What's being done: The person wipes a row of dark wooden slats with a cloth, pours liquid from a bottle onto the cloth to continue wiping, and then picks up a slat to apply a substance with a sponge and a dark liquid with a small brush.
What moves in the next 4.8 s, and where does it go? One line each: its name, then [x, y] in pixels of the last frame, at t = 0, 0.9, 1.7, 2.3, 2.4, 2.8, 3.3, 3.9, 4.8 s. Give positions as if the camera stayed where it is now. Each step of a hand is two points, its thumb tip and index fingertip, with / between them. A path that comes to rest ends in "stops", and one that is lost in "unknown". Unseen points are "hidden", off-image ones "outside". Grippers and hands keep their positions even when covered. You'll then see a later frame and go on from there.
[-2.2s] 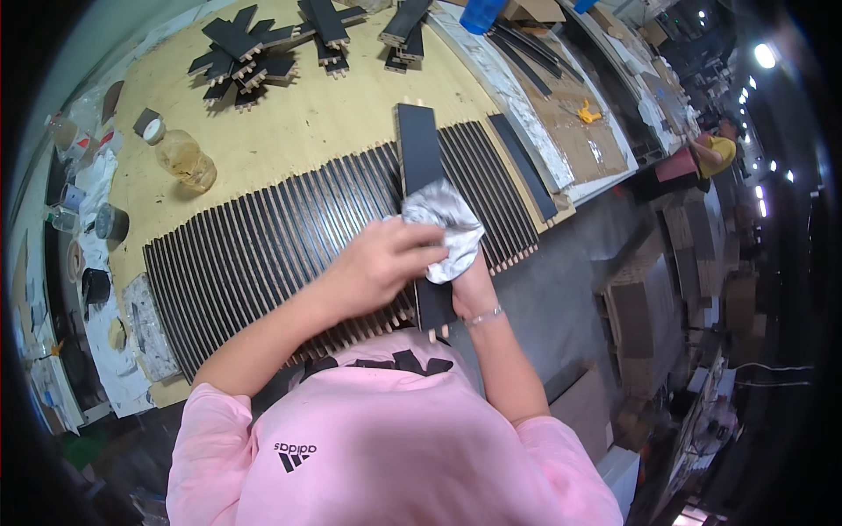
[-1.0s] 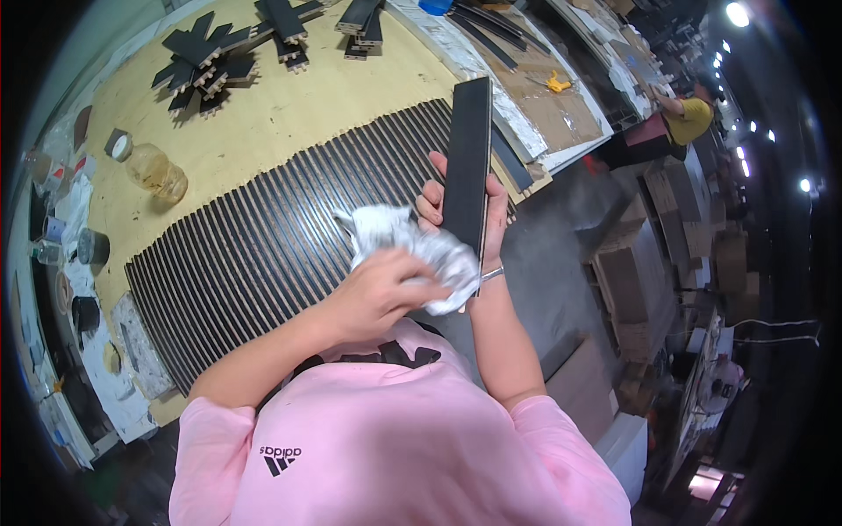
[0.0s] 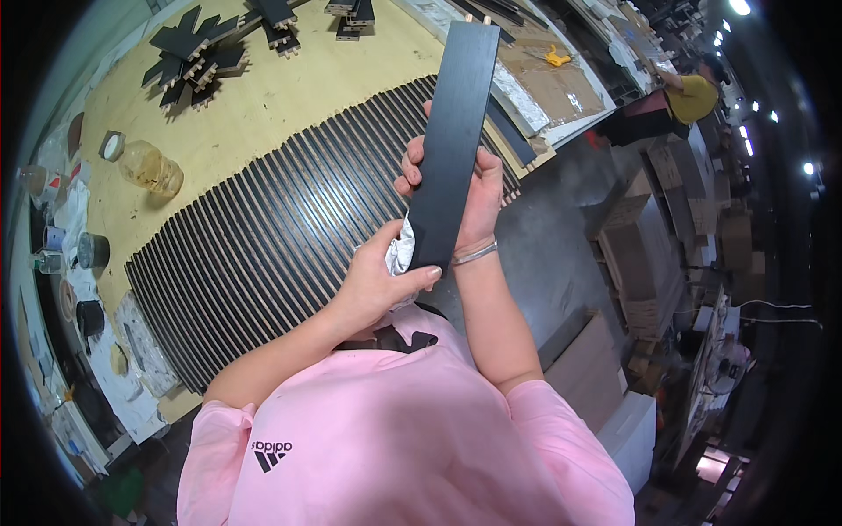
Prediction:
stained white cloth: [400, 250] [368, 269] [358, 274] [459, 120] [459, 222] [326, 192] [314, 213] stops
dark wooden slat with dowels: [454, 142] [492, 100] [500, 109] stops
dark wooden slat with dowels: hidden hidden [480, 118] [443, 88] [456, 96] [431, 114] [347, 132] [263, 265] [252, 292]
left hand: [431, 271]/[424, 235] [359, 247]/[346, 244] [355, 246]/[343, 242] [468, 199]/[485, 167] [440, 259]/[469, 243] [354, 227]/[332, 181] [416, 242]/[397, 225] [147, 344]/[139, 339] [177, 381]/[169, 374]
right hand: [481, 146]/[427, 110] [486, 119]/[498, 103] [488, 119]/[486, 131] [475, 100]/[435, 105] [483, 90]/[437, 99] [455, 88]/[409, 100] [372, 110]/[330, 132] [253, 250]/[243, 224] [220, 286]/[205, 275]

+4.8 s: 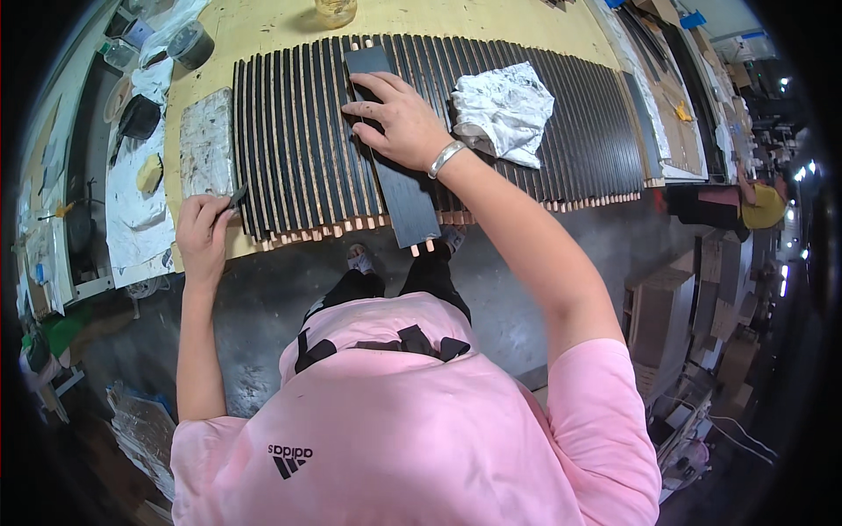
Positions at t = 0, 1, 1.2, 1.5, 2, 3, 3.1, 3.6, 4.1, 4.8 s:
dark wooden slat with dowels: [393, 151] [374, 150] stops
flat metal scraper blade: [238, 197] [371, 233] [372, 233] [374, 234] [377, 236] [378, 237] [377, 240] [375, 233] [371, 243] [376, 242]
left hand: [226, 215]/[222, 201] [360, 232]/[361, 221] [360, 236]/[361, 224] [365, 237]/[361, 228] [368, 238]/[363, 231] [369, 240]/[363, 236] [368, 243]/[362, 242] [360, 240]/[354, 242] [361, 242]/[354, 245] [368, 239]/[359, 249]
right hand: [359, 128]/[347, 108] [354, 113]/[353, 102] [354, 113]/[354, 104] [353, 114]/[354, 107] [351, 115]/[353, 108] [340, 120]/[329, 112] stops

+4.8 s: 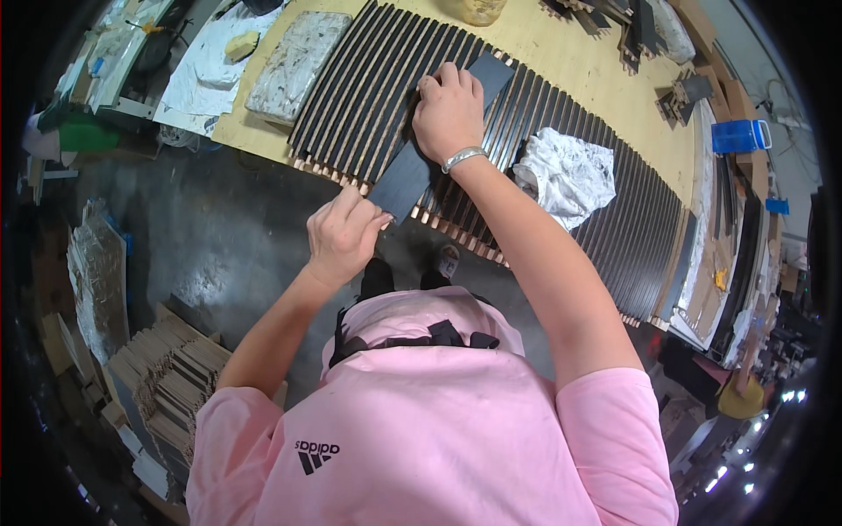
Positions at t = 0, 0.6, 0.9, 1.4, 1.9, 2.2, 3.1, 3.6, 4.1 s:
dark wooden slat with dowels: [437, 138] [434, 137] [439, 146] [451, 152] stops
flat metal scraper blade: [389, 220] [388, 226] [393, 212] [448, 242] [453, 242] [446, 249] [454, 242] [451, 244] [448, 246]
left hand: [385, 213]/[372, 216] [380, 222]/[369, 224] [389, 215]/[385, 213] [441, 236]/[443, 227] [442, 237]/[444, 232] stops

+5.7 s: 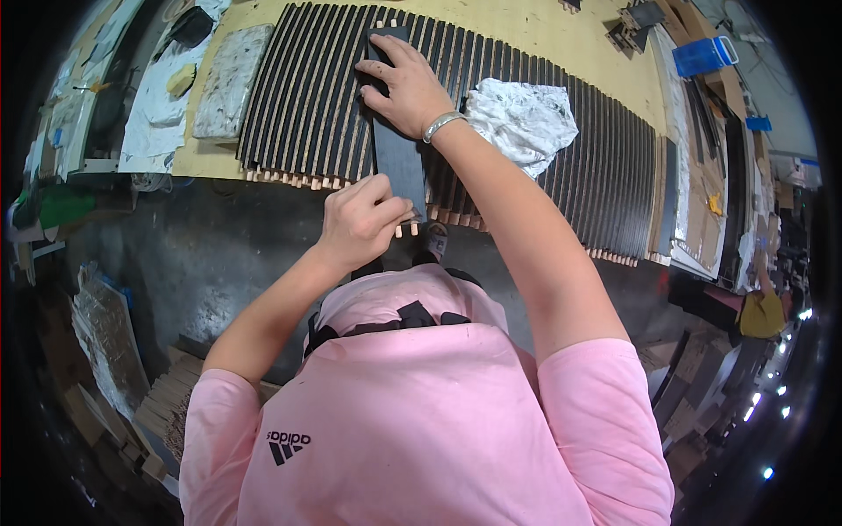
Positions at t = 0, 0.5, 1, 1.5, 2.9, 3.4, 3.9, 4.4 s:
dark wooden slat with dowels: hidden [397, 133] [397, 129] [390, 130] [552, 71] [514, 61] [402, 43] [400, 65]
flat metal scraper blade: [414, 216] [406, 228] [250, 110] [218, 102] stops
left hand: [405, 214]/[402, 209] [397, 219]/[390, 216] [247, 118]/[246, 108] [371, 193]/[362, 197] [490, 193]/[489, 188] [431, 201]/[436, 162] [310, 152]/[316, 123] [332, 160]/[344, 131]

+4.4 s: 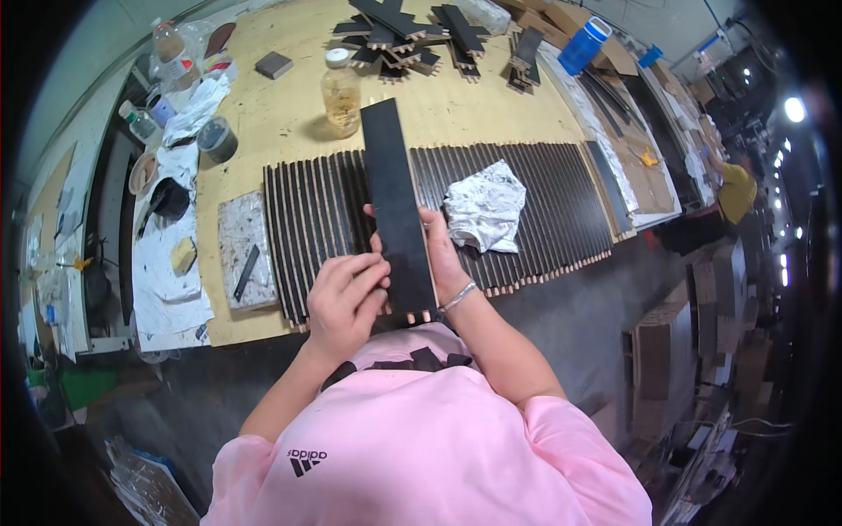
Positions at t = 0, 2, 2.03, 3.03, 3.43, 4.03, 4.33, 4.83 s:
dark wooden slat with dowels: [399, 206] [339, 256] [337, 259] [344, 243] [357, 240] [347, 238] [348, 242] [349, 250]
round translucent lid: [213, 133] [213, 133] [213, 133] [208, 124] [220, 188] stops
black-coated applicator blade: hidden [144, 196] [144, 196] [144, 196] [144, 196] [153, 192] [154, 164] [211, 107]
left hand: [382, 295]/[387, 272] [260, 181]/[272, 183] [253, 179]/[265, 182] [222, 139]/[206, 114] [231, 206]/[220, 180] [166, 207]/[162, 202] [165, 181]/[167, 182] [221, 119]/[219, 119]
right hand: [417, 209]/[371, 211] [367, 271]/[336, 286] [366, 273]/[334, 288] [369, 257]/[330, 264] [380, 250]/[342, 260] [370, 247]/[333, 258] [372, 252]/[334, 259] [373, 260]/[335, 270]

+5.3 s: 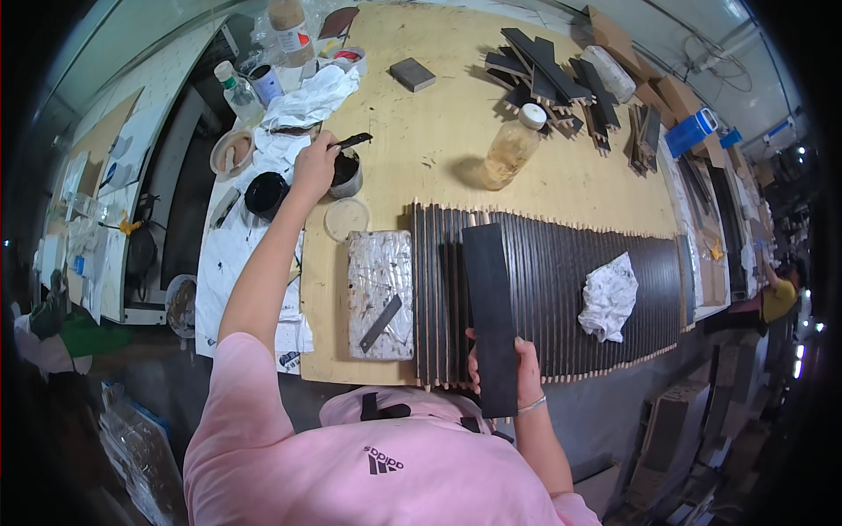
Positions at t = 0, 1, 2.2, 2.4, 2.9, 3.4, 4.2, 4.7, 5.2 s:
dark wooden slat with dowels: [491, 320] [487, 320] [484, 314] [476, 310] [479, 312] [498, 293] [544, 276] [565, 289] [576, 305]
round translucent lid: [346, 218] [356, 210] [393, 175] stops
black-coated applicator blade: [351, 141] [342, 211] [311, 210] [317, 204] [315, 209] [314, 213] [472, 311] [490, 357] [500, 377]
left hand: [336, 147]/[331, 145] [334, 220]/[332, 222] [302, 207]/[298, 203] [319, 206]/[315, 203] [326, 207]/[320, 207] [303, 209]/[302, 212] [401, 299]/[413, 292] [432, 359]/[438, 340] [436, 367]/[444, 352]
right hand: [518, 337]/[468, 332] [513, 339]/[464, 332] [510, 333]/[460, 329] [505, 328]/[454, 325] [505, 329]/[456, 324] [528, 300]/[471, 294] [571, 276]/[530, 251] [589, 290]/[551, 258] [600, 309]/[568, 273]

